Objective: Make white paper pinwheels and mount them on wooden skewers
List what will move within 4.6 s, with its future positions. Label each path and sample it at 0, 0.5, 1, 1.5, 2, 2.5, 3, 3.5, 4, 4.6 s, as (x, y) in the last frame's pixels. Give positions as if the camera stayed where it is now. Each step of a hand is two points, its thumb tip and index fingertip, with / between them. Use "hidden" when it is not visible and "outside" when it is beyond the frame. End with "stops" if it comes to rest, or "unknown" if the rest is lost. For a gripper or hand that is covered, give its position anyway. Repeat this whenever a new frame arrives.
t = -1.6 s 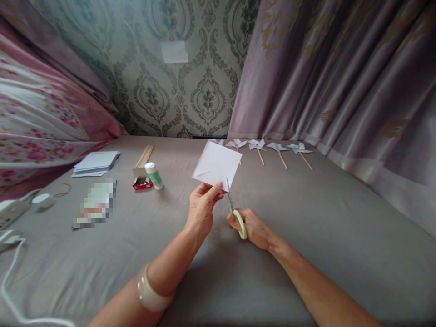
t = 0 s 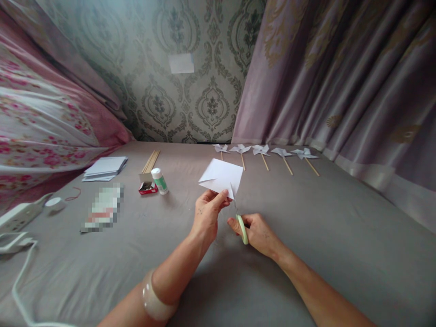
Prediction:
white paper square: (222, 177) (228, 176) (227, 177) (227, 176) (228, 177) (216, 172) (243, 195) (248, 185) (240, 180) (224, 171)
green-handled scissors: (238, 215) (242, 213) (242, 213) (242, 213) (240, 213) (253, 205) (276, 192) (284, 192) (275, 194) (239, 218)
left hand: (231, 191)/(226, 196) (235, 194)/(231, 199) (234, 194)/(229, 198) (233, 193)/(229, 198) (231, 192)/(227, 195) (218, 186)/(214, 185) (231, 195)/(230, 193) (243, 200)/(239, 199) (241, 200)/(237, 202) (229, 190)/(224, 195)
right hand: (225, 223)/(243, 234) (228, 219)/(243, 233) (228, 218)/(245, 232) (228, 219)/(245, 232) (227, 220)/(244, 233) (242, 205)/(245, 222) (258, 197)/(265, 206) (260, 194)/(262, 203) (256, 194)/(260, 208) (231, 222)/(238, 238)

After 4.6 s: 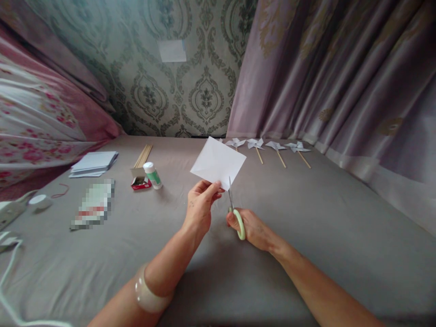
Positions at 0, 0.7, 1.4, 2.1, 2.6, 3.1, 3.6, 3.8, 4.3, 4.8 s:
white paper square: (218, 163) (220, 164) (218, 164) (222, 167) (227, 169) stops
green-handled scissors: (234, 210) (234, 209) (233, 207) (236, 205) (239, 203) (238, 203) (238, 202) (238, 202) (237, 205) (279, 182)
left hand: (224, 182)/(218, 188) (225, 184)/(220, 189) (224, 183)/(219, 188) (229, 187)/(224, 190) (233, 188)/(228, 191) (232, 188)/(227, 191) (231, 188)/(226, 192) (231, 188)/(226, 192) (229, 186)/(224, 192) (219, 185)/(218, 184)
right hand: (226, 213)/(233, 229) (221, 215)/(236, 228) (220, 214)/(238, 227) (222, 212)/(238, 224) (225, 209)/(239, 222) (225, 209)/(241, 222) (225, 208)/(241, 221) (225, 208)/(241, 222) (223, 212)/(239, 225) (256, 184)/(255, 194)

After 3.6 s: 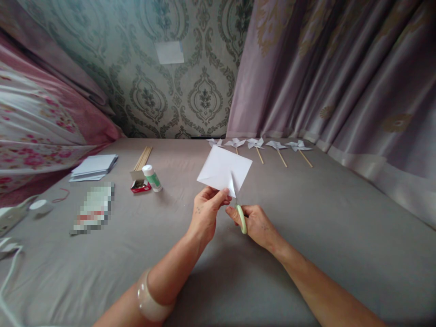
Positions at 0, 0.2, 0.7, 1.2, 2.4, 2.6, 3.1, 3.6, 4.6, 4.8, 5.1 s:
white paper square: (225, 170) (225, 171) (227, 169) (225, 171) (216, 163) (215, 165) (217, 166) (217, 166) (216, 165) (217, 165) (223, 169)
green-handled scissors: (238, 204) (238, 204) (237, 207) (280, 183) (246, 201) (236, 212) (235, 212) (234, 211) (234, 210) (234, 210) (237, 208)
left hand: (231, 190)/(225, 194) (231, 190)/(225, 194) (228, 188)/(224, 194) (218, 188)/(217, 186) (222, 183)/(217, 183) (221, 182)/(216, 182) (222, 184)/(218, 185) (222, 183)/(218, 184) (221, 182)/(217, 183) (222, 183)/(219, 184) (227, 187)/(225, 187)
right hand: (225, 211)/(241, 224) (225, 211)/(241, 224) (223, 214)/(239, 228) (256, 185)/(255, 195) (235, 203)/(240, 219) (229, 217)/(237, 230) (225, 220)/(240, 232) (223, 220)/(240, 232) (221, 220)/(240, 232) (221, 219)/(239, 231) (223, 215)/(239, 229)

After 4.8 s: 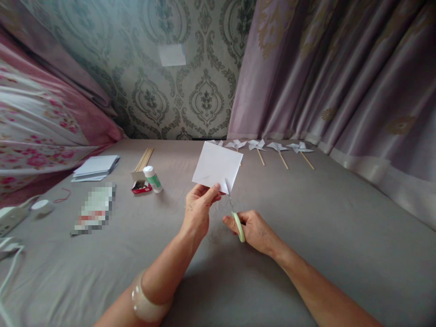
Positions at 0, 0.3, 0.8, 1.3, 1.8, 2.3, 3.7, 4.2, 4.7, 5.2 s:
white paper square: (218, 167) (224, 170) (224, 171) (223, 170) (224, 171) (210, 173) (230, 184) (231, 190) (233, 197) (233, 198)
green-handled scissors: (234, 213) (237, 210) (238, 209) (238, 210) (237, 209) hidden (300, 204) stops
left hand: (223, 185)/(219, 185) (228, 189)/(225, 189) (228, 190)/(225, 188) (227, 189)/(224, 188) (227, 188)/(224, 190) (209, 183)/(207, 183) (220, 187)/(219, 188) (220, 189)/(218, 191) (216, 204)/(221, 197) (176, 178)/(169, 178)

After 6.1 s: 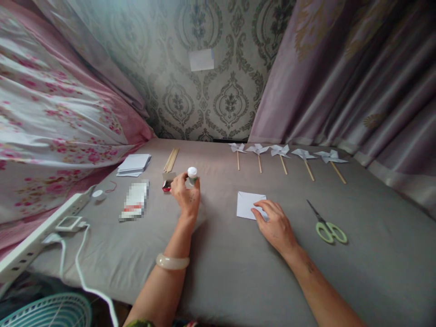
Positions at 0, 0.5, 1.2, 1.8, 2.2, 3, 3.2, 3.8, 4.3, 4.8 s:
green and white glue stick: (193, 179) (247, 198) (277, 194) (262, 194) (256, 196) (257, 198) (256, 198) (256, 196) (260, 197) (260, 194)
left hand: (197, 179)/(191, 175) (252, 201)/(243, 197) (243, 200)/(245, 201) (251, 221)/(252, 223) (251, 220)/(250, 221) (251, 221)/(255, 213) (250, 221)/(255, 212) stops
right hand: (254, 209)/(253, 207) (253, 210)/(253, 197) (286, 195)/(283, 192) (257, 193)/(259, 183) (251, 196)/(252, 182) (253, 199)/(254, 194) (252, 199)/(254, 195) (252, 197)/(253, 193) (255, 196)/(257, 193) (255, 195)/(257, 191)

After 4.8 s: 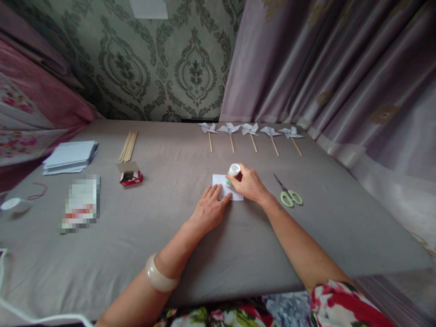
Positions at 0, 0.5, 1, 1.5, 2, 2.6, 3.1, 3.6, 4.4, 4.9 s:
green and white glue stick: (232, 175) (230, 175) (232, 176) (233, 176) (232, 179) (227, 175) (232, 174) (232, 177) (247, 160) (180, 159)
left hand: (222, 204)/(232, 194) (222, 204)/(231, 194) (223, 204)/(232, 194) (223, 203)/(232, 194) (223, 203)/(232, 194) (223, 203)/(232, 195) (224, 203)/(232, 194) (224, 202)/(233, 194) (256, 171)/(249, 163) (195, 166)/(188, 163)
right hand: (227, 177)/(230, 173) (226, 176)/(229, 172) (227, 176)/(229, 172) (227, 178)/(229, 172) (226, 179)/(228, 173) (224, 178)/(226, 171) (226, 177)/(228, 172) (228, 176)/(230, 173) (255, 161)/(248, 164) (259, 161)/(256, 167)

